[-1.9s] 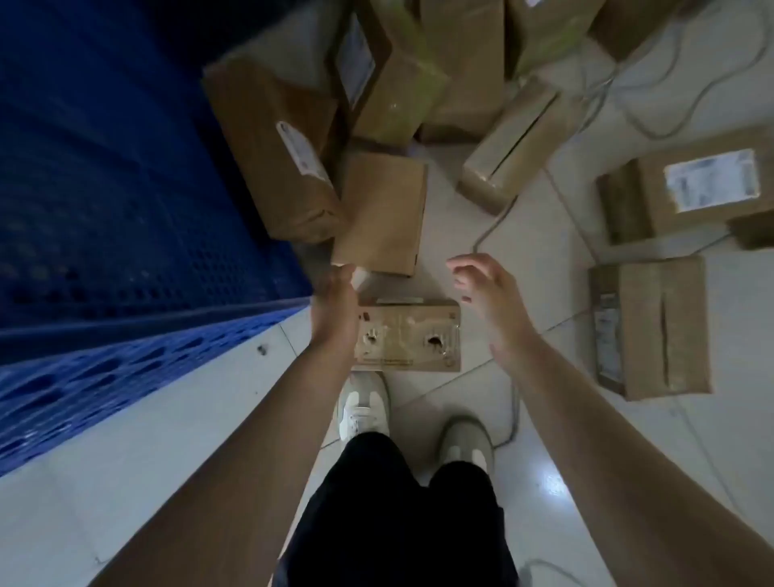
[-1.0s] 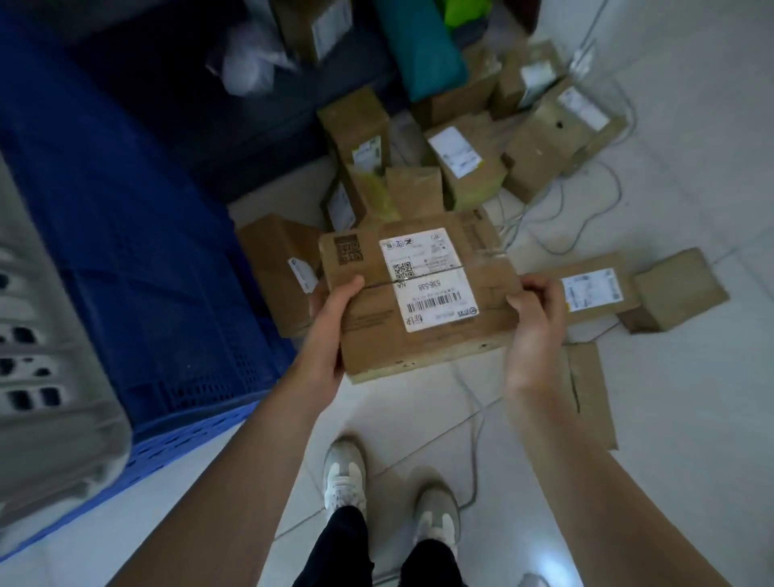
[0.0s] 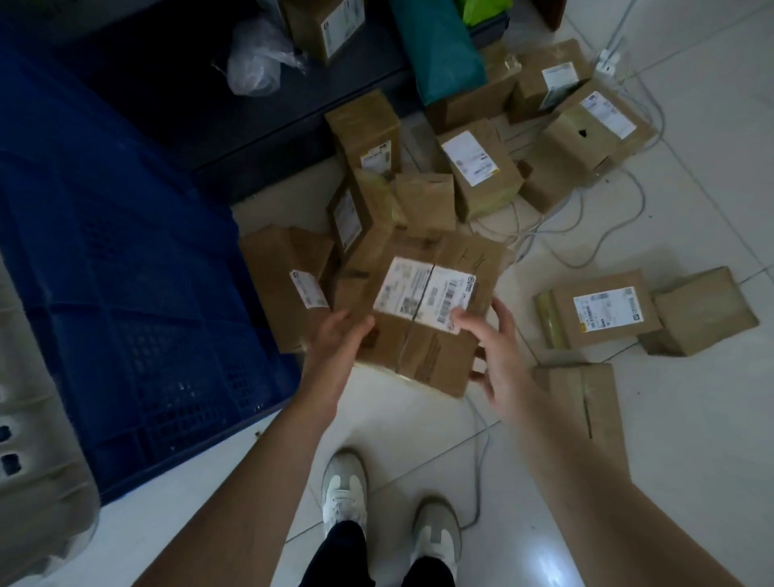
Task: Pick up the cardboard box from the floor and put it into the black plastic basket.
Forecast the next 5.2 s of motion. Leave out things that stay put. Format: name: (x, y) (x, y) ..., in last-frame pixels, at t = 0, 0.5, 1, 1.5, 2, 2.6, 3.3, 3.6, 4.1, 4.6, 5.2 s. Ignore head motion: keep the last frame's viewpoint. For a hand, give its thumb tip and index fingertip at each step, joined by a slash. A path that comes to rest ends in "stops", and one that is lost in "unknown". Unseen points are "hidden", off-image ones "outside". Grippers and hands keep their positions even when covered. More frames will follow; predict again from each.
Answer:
flat cardboard box with QR code: (426, 307) (442, 392) (434, 388) (427, 407) (427, 407) (427, 407) (427, 407) (427, 407) (427, 407) (427, 407) (423, 367)
small cardboard box with yellow-cornered label: (469, 275) (469, 275) (469, 275) (481, 276) (485, 262) (457, 273) (460, 344) (457, 342) (458, 328) (447, 348) (448, 388)
left hand: (378, 314)/(362, 303) (423, 387)/(405, 360) (416, 340)/(410, 338) (450, 279)/(447, 274) (491, 286)/(439, 244) (415, 269)/(422, 268) (463, 342)/(436, 308) (473, 351)/(422, 307) (456, 313)/(414, 289) (454, 340)/(411, 302) (418, 348)/(425, 350)
right hand: (444, 315)/(480, 295) (465, 385)/(469, 376) (477, 345)/(482, 337) (475, 275)/(492, 282) (518, 267)/(501, 274) (481, 283)/(469, 275) (506, 343)/(474, 344) (499, 353)/(473, 349) (478, 333)/(464, 334) (471, 341)/(484, 338) (483, 369)/(475, 372)

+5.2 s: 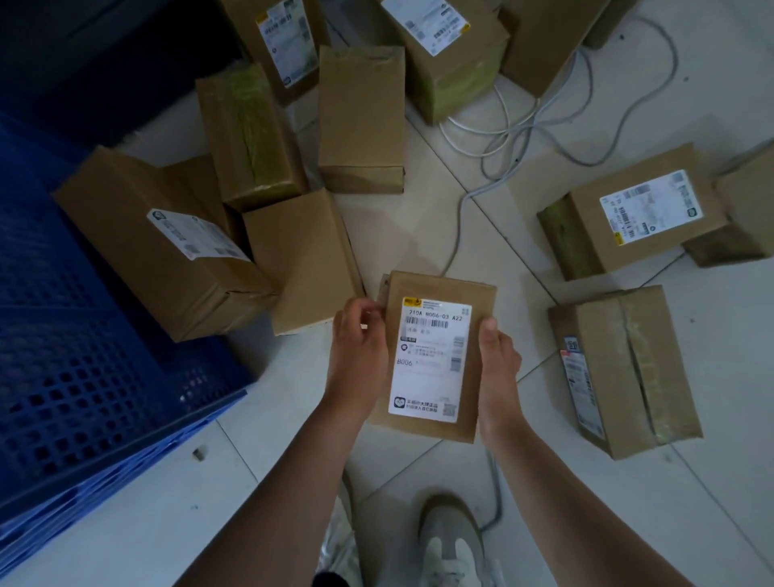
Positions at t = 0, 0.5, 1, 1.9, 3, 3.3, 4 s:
flat cardboard box with QR code: (401, 331) (387, 282) hidden hidden hidden hidden hidden
small cardboard box with yellow-cornered label: (434, 356) (446, 338) hidden hidden hidden hidden hidden
right hand: (482, 319)/(472, 327) (486, 290)/(456, 298) unknown

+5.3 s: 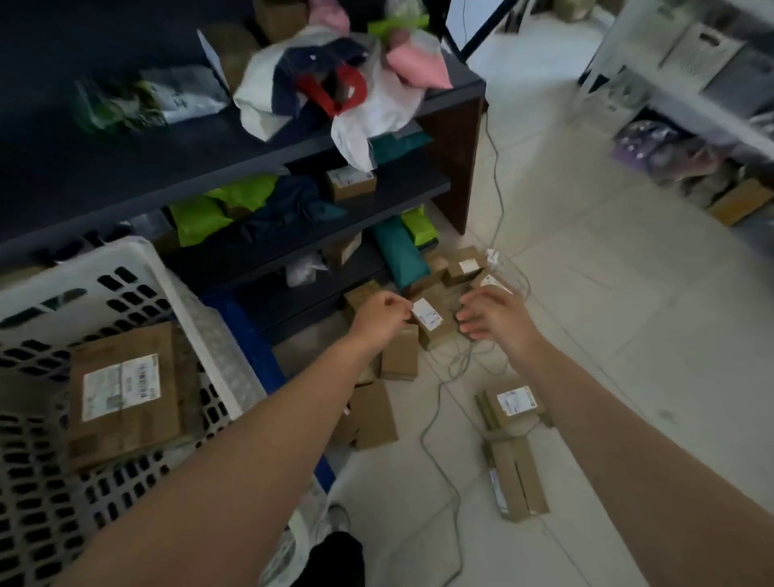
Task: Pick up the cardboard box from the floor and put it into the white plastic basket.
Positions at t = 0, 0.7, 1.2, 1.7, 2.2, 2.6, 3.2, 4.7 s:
long cardboard box with red-cornered label: (342, 426) (342, 426) (334, 390) (355, 378) (374, 387) (377, 391) (375, 394) (410, 406)
left hand: (404, 304)/(414, 308) (346, 376)/(347, 376) (319, 405)/(309, 414) (332, 390)/(332, 392) (351, 407)/(350, 396) (362, 386)/(360, 394) (350, 396)/(330, 407) (396, 388)/(396, 392)
right hand: (469, 305)/(461, 303) (388, 360)/(385, 359) (339, 401)/(335, 398) (372, 371)/(368, 371) (386, 383)/(384, 393) (376, 387)/(377, 389) (374, 388)/(378, 383) (425, 399)/(424, 407)

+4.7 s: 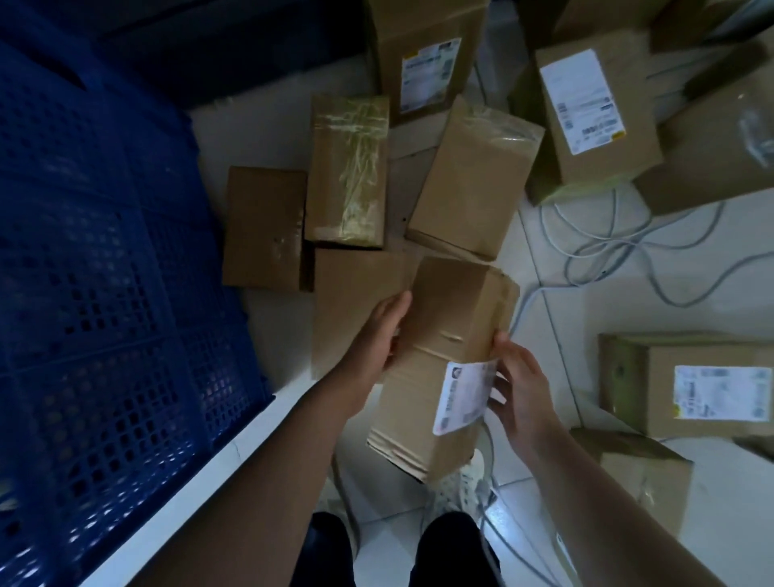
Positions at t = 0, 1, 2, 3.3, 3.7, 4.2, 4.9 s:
long cardboard box with red-cornered label: (443, 366) (475, 342) (477, 347) (477, 347) hidden hidden hidden
cardboard box with handwritten number: (475, 179) (475, 179) (483, 188) (476, 324) (487, 339) (565, 252) hidden
left hand: (421, 294)/(424, 296) (434, 305)/(430, 278) (449, 196)/(440, 184) (403, 304)/(409, 291) (429, 294)/(449, 311) (480, 183)/(532, 237) unknown
right hand: (494, 335)/(484, 341) (524, 308)/(537, 301) (514, 228)/(509, 222) (571, 300)/(507, 313) (565, 327)/(507, 327) (691, 225)/(611, 230) unknown

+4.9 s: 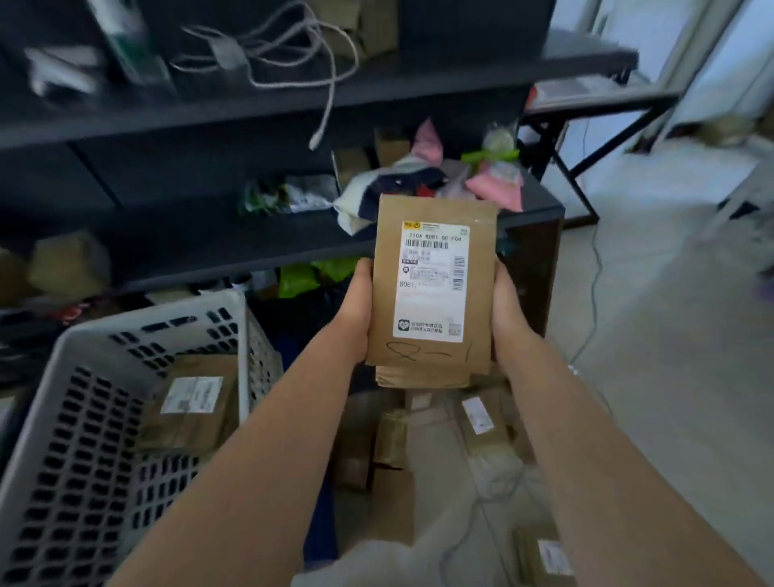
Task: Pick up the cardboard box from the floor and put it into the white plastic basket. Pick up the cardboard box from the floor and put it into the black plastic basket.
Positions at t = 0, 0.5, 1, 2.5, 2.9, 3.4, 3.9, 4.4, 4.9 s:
long cardboard box with red-cornered label: (422, 378) outside outside (32, 420) (32, 420) (32, 420) hidden hidden hidden
cardboard box with handwritten number: (433, 284) outside outside (59, 338) (169, 387) (161, 385) (161, 385) hidden hidden
left hand: (372, 258)/(411, 279) outside outside outside/(19, 327) (142, 385)/(140, 363) (207, 319)/(219, 321) (414, 375)/(418, 386) (386, 441)/(386, 447) (384, 433)/(381, 426)
right hand: (486, 257)/(457, 270) outside outside (95, 288)/(148, 321) (177, 355)/(202, 354) (245, 312)/(253, 314) (441, 371)/(439, 377) (405, 446)/(401, 444) (399, 434)/(415, 425)

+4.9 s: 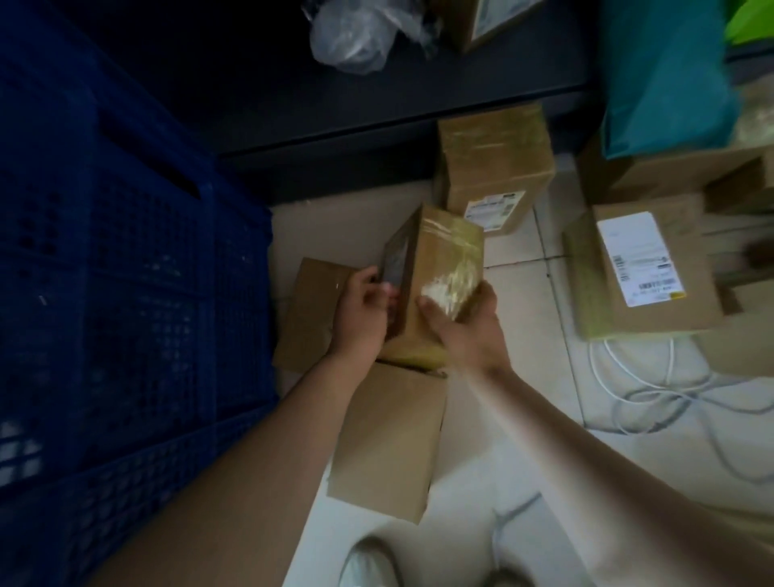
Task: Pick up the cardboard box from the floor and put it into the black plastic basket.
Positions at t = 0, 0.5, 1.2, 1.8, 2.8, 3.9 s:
cardboard box with yellow tape: (431, 286) (489, 279) (431, 347) (416, 366) (463, 369) (529, 372)
left hand: (380, 288)/(376, 270) (426, 264)/(368, 286) (343, 349)/(359, 358) (362, 325)/(359, 343) (412, 326)/(397, 317) (367, 373)/(368, 367)
right hand: (417, 296)/(466, 275) (509, 324)/(562, 275) (494, 416)/(482, 350) (480, 365)/(483, 328) (546, 341)/(482, 347) (520, 393)/(532, 369)

